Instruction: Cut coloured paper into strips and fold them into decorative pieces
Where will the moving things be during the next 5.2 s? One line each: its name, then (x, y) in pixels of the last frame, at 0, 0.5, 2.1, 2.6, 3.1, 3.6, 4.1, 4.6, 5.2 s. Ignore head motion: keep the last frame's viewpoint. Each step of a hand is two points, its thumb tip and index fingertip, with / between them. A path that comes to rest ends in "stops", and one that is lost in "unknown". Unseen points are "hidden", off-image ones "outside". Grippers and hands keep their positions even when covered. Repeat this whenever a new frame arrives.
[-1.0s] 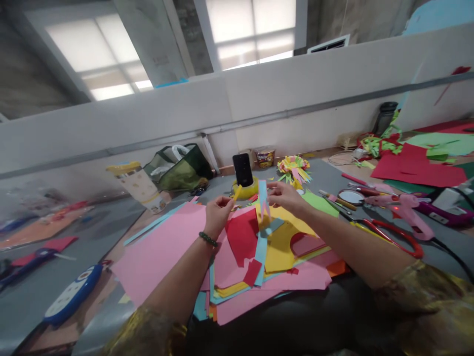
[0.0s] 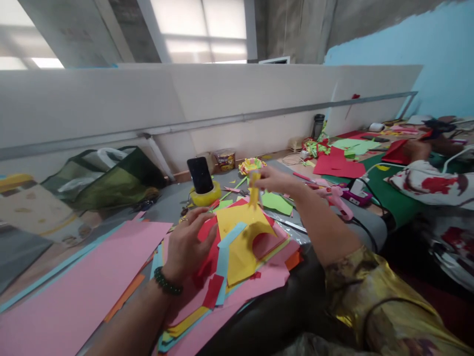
bunch of yellow paper strips: (254, 192) hidden (278, 205) stops
long green paper strip: hidden hidden hidden hidden (241, 173) (216, 205) (203, 218) (200, 219) (189, 217)
left hand: (213, 224)/(216, 219) (204, 220)/(206, 221) (192, 223)/(193, 226) (191, 222)/(190, 225) (193, 225)/(195, 227) (212, 221)/(211, 215) (198, 211)/(200, 214) (199, 210)/(205, 213) (210, 213)/(213, 217)

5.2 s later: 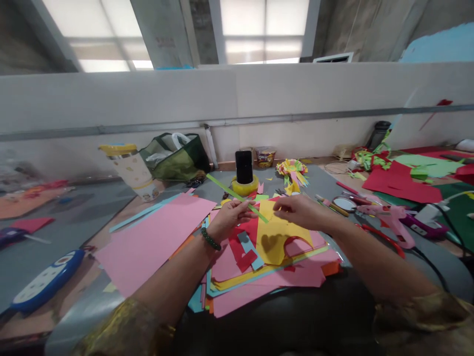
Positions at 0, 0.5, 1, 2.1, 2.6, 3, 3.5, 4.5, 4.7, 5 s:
yellow-handled scissors: (320, 227) (320, 227) (363, 245) (269, 203) (286, 192) (279, 206) (278, 211) stops
long green paper strip: (237, 198) (238, 192) (241, 199) (230, 190) (217, 180) (210, 176) (215, 177) (214, 177) (217, 180) (207, 182)
left hand: (255, 200)/(257, 204) (250, 202)/(258, 203) (254, 204)/(258, 206) (257, 200)/(252, 205) (235, 188)/(237, 192) (230, 183)/(229, 187) (233, 183)/(231, 189) (231, 186)/(232, 190) (235, 188)/(234, 190) (239, 188)/(236, 191)
right hand: (276, 213)/(277, 217) (384, 244)/(382, 253) (373, 239)/(375, 225) (256, 211)/(264, 205) (276, 205)/(272, 198) (272, 216)/(272, 215) (271, 221)/(272, 220) (271, 222)/(275, 219) stops

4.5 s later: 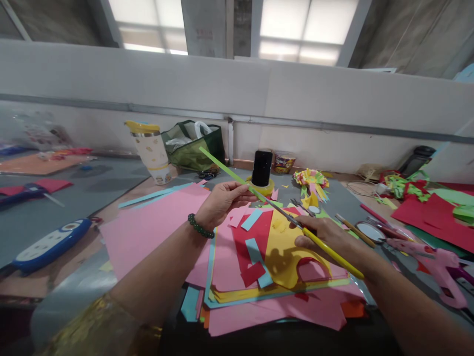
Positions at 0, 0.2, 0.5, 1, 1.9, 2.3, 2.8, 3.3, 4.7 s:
long green paper strip: (233, 174) (234, 178) (224, 177) (230, 177) (229, 178) (231, 178) (229, 181) (240, 185) (237, 187)
left hand: (248, 187)/(249, 191) (252, 190)/(251, 192) (257, 191)/(253, 193) (255, 191)/(253, 195) (258, 195)/(256, 200) (259, 196)/(255, 201) (262, 198)/(258, 204) (261, 198)/(258, 203) (258, 201)/(255, 203)
right hand: (289, 238)/(289, 233) (288, 237)/(291, 234) (288, 238)/(292, 235) (289, 242)/(291, 234) (285, 243)/(291, 233) (284, 242)/(291, 229) (282, 242)/(291, 227) (283, 239)/(294, 228) (284, 241)/(293, 218)

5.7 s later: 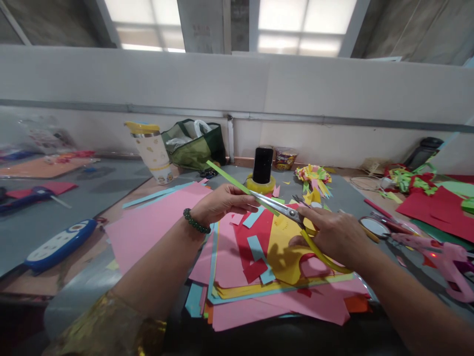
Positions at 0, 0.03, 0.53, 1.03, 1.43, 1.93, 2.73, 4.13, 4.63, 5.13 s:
long green paper strip: (239, 185) (241, 187) (237, 187) (237, 189) (238, 190) (241, 189) (245, 193) stops

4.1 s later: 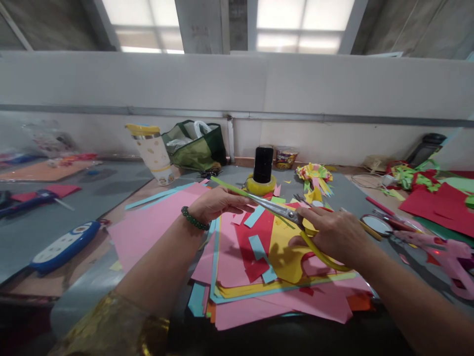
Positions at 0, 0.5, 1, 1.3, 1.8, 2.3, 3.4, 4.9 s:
long green paper strip: (244, 194) (246, 195) (245, 194) (244, 195) (244, 192) (243, 193) (243, 194) (263, 208)

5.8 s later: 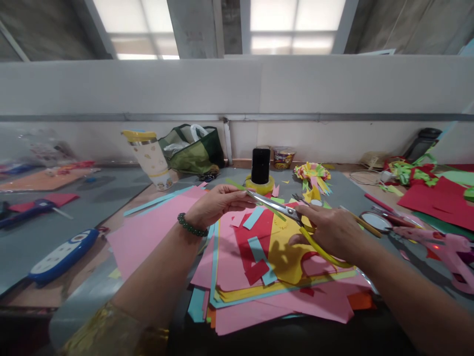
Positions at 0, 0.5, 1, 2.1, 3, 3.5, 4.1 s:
long green paper strip: (256, 199) (256, 198) (257, 198) (264, 213) (264, 214) (264, 216) (245, 184)
left hand: (255, 193)/(256, 199) (255, 193)/(257, 199) (255, 193)/(257, 199) (251, 189)/(255, 202) (248, 195)/(254, 205) (250, 190)/(255, 193) (247, 186)/(255, 182)

